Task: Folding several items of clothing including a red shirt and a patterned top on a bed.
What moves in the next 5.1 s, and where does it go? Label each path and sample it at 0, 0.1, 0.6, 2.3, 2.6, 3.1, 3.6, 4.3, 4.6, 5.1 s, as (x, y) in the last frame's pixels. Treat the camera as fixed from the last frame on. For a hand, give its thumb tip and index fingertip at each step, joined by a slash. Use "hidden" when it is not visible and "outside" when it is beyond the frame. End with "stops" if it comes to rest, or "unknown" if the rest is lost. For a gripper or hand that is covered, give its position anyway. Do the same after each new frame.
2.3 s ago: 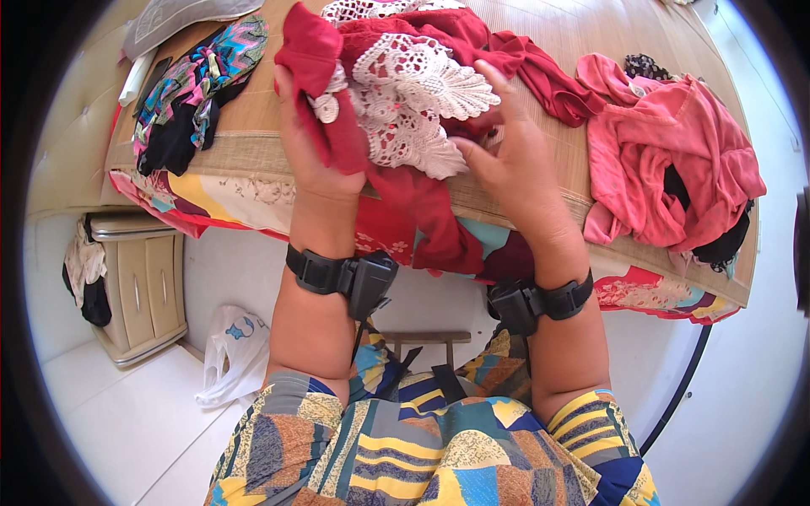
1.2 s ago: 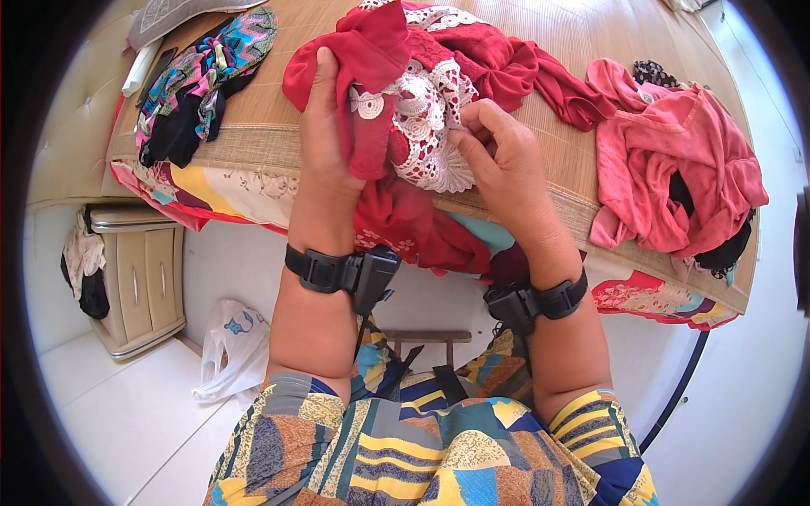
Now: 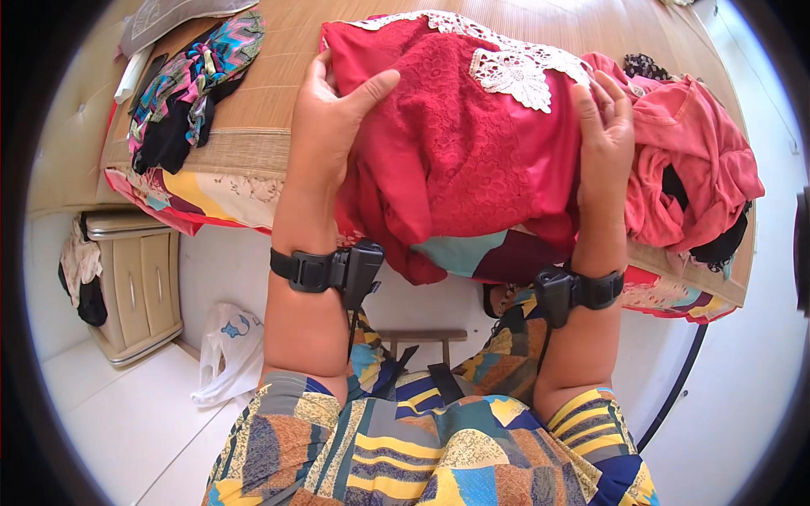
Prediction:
red blouse with white lace trim: (456, 133) (457, 133) (463, 129) (390, 137) (394, 143) (398, 150) (415, 143) (388, 142) (385, 146) (383, 150)
left hand: (393, 69)/(361, 44) (411, 90)/(377, 70) (343, 60)/(372, 49) unknown
right hand: (593, 89)/(598, 73) (548, 98)/(576, 84) (612, 94)/(603, 81) (470, 219)/(420, 147) (500, 177)/(452, 124) (525, 106)/(537, 94) (577, 98)/(560, 77) (432, 177)/(418, 151) (406, 239)/(380, 183) (492, 112)/(495, 75)

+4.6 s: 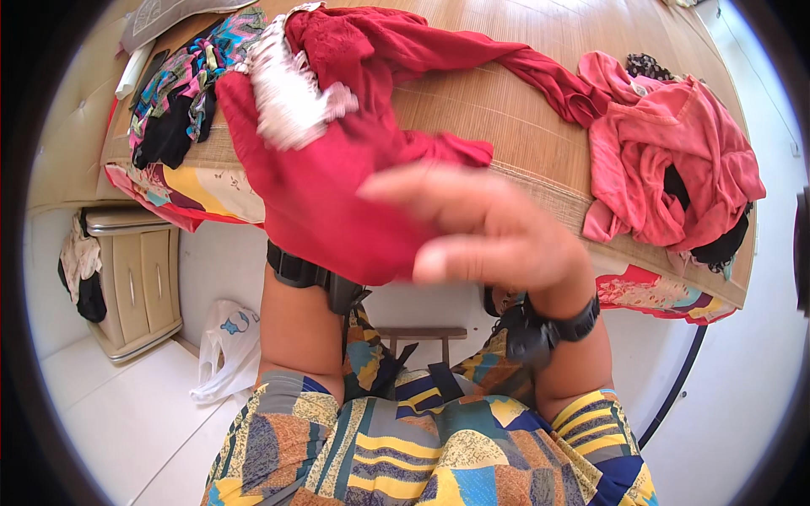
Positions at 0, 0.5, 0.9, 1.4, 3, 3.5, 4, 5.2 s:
red blouse with white lace trim: (390, 142) (386, 146) (383, 149) (424, 139) (540, 143) (446, 110) (387, 96) (171, 27)
right hand: (409, 235)/(383, 178) (496, 109)/(499, 71) (515, 123)/(508, 89) (547, 133)/(546, 99) (643, 105)/(653, 96) (465, 142)/(462, 112) (460, 126)/(505, 60) (518, 103)/(545, 67)

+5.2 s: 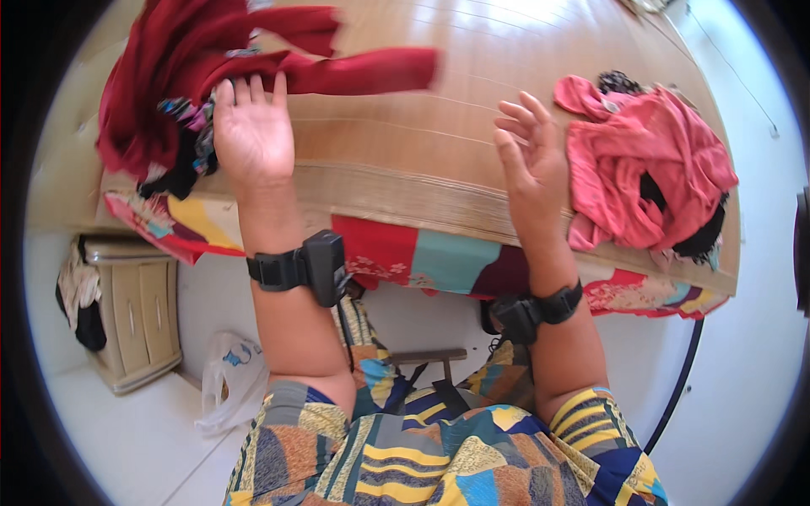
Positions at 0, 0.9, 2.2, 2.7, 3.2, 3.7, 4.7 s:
red blouse with white lace trim: (190, 63) (207, 74) stops
coral pink patterned top: (645, 158) (655, 168) (461, 129) (445, 132) (441, 136) (475, 138) (439, 133)
left hand: (218, 84)/(231, 72) (385, 107)/(400, 96) (276, 92)/(317, 63) (275, 93)/(299, 75) (287, 91)/(300, 77) (323, 92)/(337, 74) (293, 107)/(320, 76)
right hand: (497, 132)/(520, 96) (624, 145)/(631, 145) (540, 133)/(564, 108) (552, 137)/(557, 130) (524, 147)/(527, 130) (632, 139)/(624, 127) (574, 120)/(557, 90)

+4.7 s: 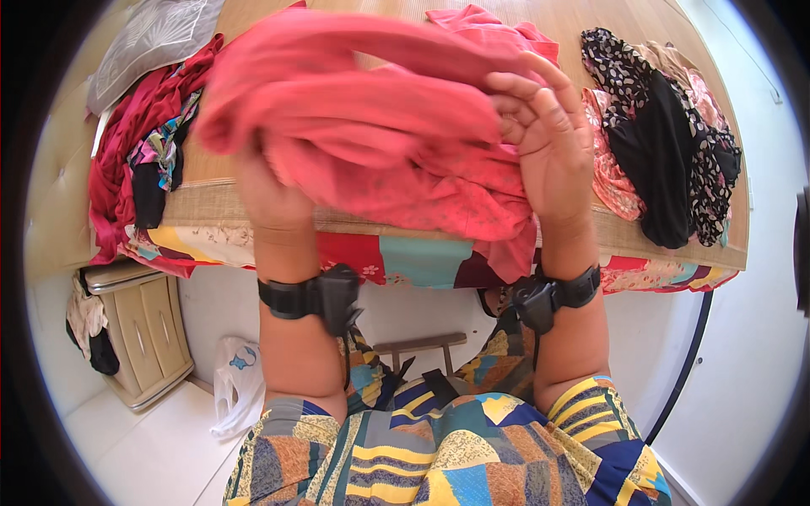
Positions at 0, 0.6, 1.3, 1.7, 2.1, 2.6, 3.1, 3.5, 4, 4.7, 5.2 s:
coral pink patterned top: (386, 126) (371, 125) (384, 140) (398, 108) (380, 105) (380, 105) (380, 105) (386, 91) (400, 95) (378, 129) (382, 136)
left hand: (239, 125)/(260, 87) (237, 110)/(255, 89) (190, 131)/(227, 93) (310, 100)/(281, 78) (417, 116)/(376, 62) (611, 438)/(601, 412) (611, 421)/(592, 405) (385, 98)/(402, 94) (348, 128)/(339, 117) (278, 111)/(337, 80) (283, 111)/(331, 83)
right hand: (545, 91)/(523, 57) (453, 140)/(464, 80) (616, 90)/(597, 91) (493, 119)/(499, 92) (443, 140)/(454, 103) (435, 136)/(443, 100) (433, 133)/(441, 99) (414, 174)/(429, 158) (514, 93)/(479, 81) (445, 138)/(432, 162) (526, 106)/(477, 83)

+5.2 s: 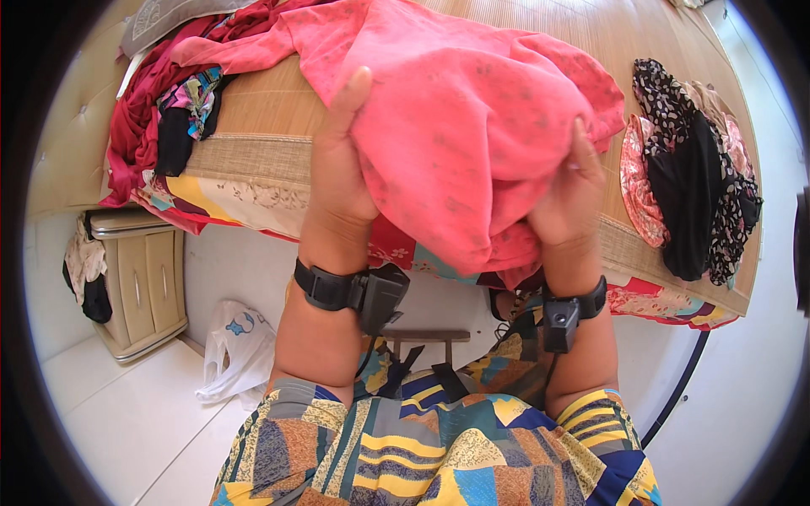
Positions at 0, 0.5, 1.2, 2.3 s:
coral pink patterned top: (456, 120) (476, 124) (472, 123) (447, 87)
left hand: (351, 73)/(404, 56) (289, 75)/(334, 46) (372, 96)/(394, 68) (306, 66)/(341, 50)
right hand: (585, 122)/(545, 90) (687, 140)/(672, 106) (635, 138)/(609, 94) (553, 127)/(552, 104)

